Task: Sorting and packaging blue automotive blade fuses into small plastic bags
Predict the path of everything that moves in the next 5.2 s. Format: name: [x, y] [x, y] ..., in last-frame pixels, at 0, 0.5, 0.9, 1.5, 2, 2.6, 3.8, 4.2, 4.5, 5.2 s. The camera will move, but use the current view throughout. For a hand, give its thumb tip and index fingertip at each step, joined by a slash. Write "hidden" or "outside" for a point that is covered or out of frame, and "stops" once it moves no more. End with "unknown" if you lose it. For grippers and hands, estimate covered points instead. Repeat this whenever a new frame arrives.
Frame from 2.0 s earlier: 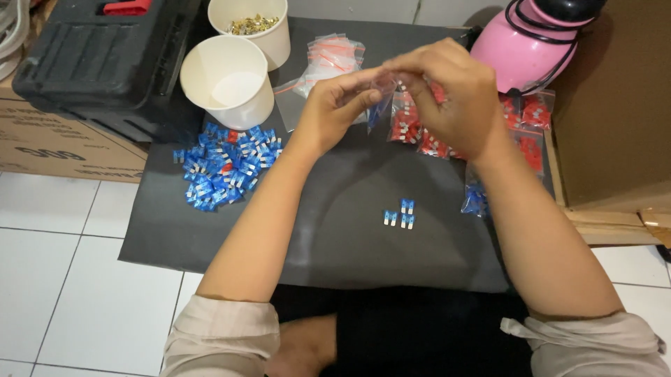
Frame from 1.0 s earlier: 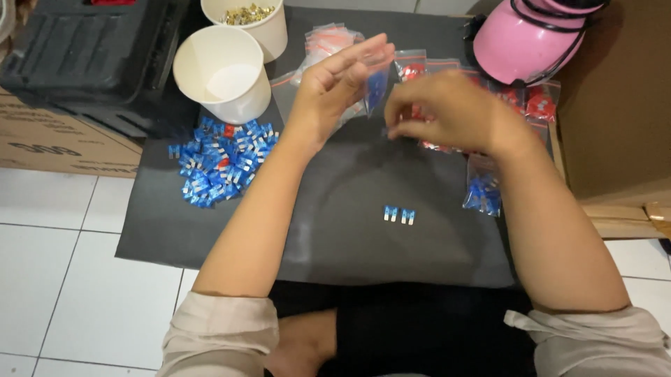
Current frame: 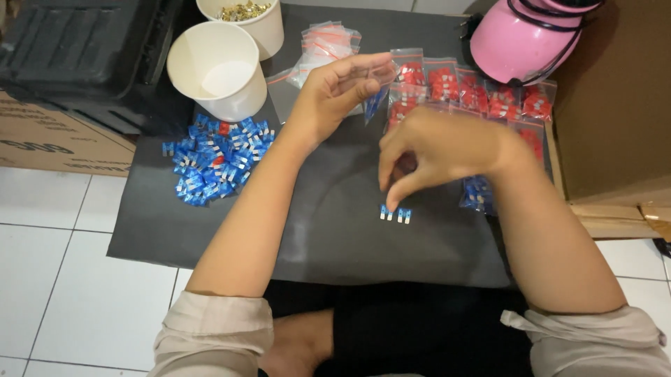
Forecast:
small zip bag of blue fuses: [376, 96] [374, 96] [375, 91] [377, 96] [370, 86] [368, 82] [365, 60] [370, 58] [368, 50] [375, 55]
blue blade fuse: [386, 213] [382, 190] [370, 145] [387, 63] hidden hidden hidden hidden hidden hidden
blue blade fuse: [404, 216] [404, 216] [404, 216] [404, 216] [404, 216] [389, 194] [364, 49] [373, 41] hidden hidden
left hand: [378, 86]/[388, 60] [378, 84]/[386, 56] [378, 83]/[388, 57] [378, 84]/[386, 59] [369, 70]/[380, 48] [362, 64]/[380, 45] [339, 46]/[369, 21] [375, 76]/[366, 43] [369, 68]/[361, 36] [384, 84]/[371, 49]
right hand: [387, 211]/[386, 195] [380, 190]/[385, 191] [375, 146]/[373, 137] [397, 52]/[398, 56] [398, 187]/[391, 166] [394, 197]/[397, 189] [371, 84]/[395, 53] [365, 89]/[392, 55] [373, 77]/[401, 53] [371, 81]/[399, 53]

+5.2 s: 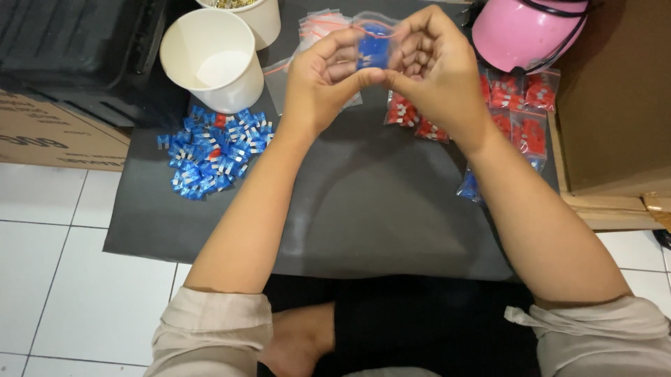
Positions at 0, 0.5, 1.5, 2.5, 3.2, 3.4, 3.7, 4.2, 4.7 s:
small zip bag of blue fuses: [373, 44] [373, 41] [368, 46] [370, 71] [372, 74] [373, 79] [373, 86] stops
left hand: [383, 74]/[369, 38] [380, 71]/[363, 30] [366, 56]/[360, 39] [363, 52]/[366, 48] [365, 57]/[361, 58] [367, 61]/[368, 63] [369, 67]/[369, 69] [368, 69]/[370, 69] [372, 76]/[373, 74]
right hand: [369, 71]/[398, 42] [370, 75]/[390, 43] [371, 79]/[389, 33] [384, 50]/[388, 51] [387, 50]/[390, 55] [385, 57]/[387, 58] [384, 70]/[388, 68] stops

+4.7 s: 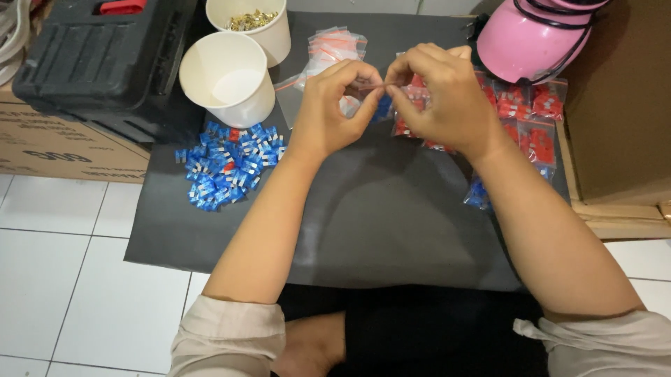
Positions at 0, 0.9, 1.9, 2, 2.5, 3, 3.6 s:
small zip bag of blue fuses: [382, 104] [376, 98] [371, 148] [373, 148] [404, 175] [450, 180] [458, 178]
left hand: [380, 91]/[380, 89] [374, 79]/[371, 84] [375, 103]/[358, 111] [378, 145]/[366, 139] [413, 199]/[408, 192] [454, 201]/[462, 186] [453, 187]/[469, 182]
right hand: [393, 87]/[395, 87] [398, 81]/[400, 81] [383, 140]/[381, 112] [380, 115]/[382, 94] outside/[616, 17] [498, 211]/[506, 185] [505, 197]/[504, 181]

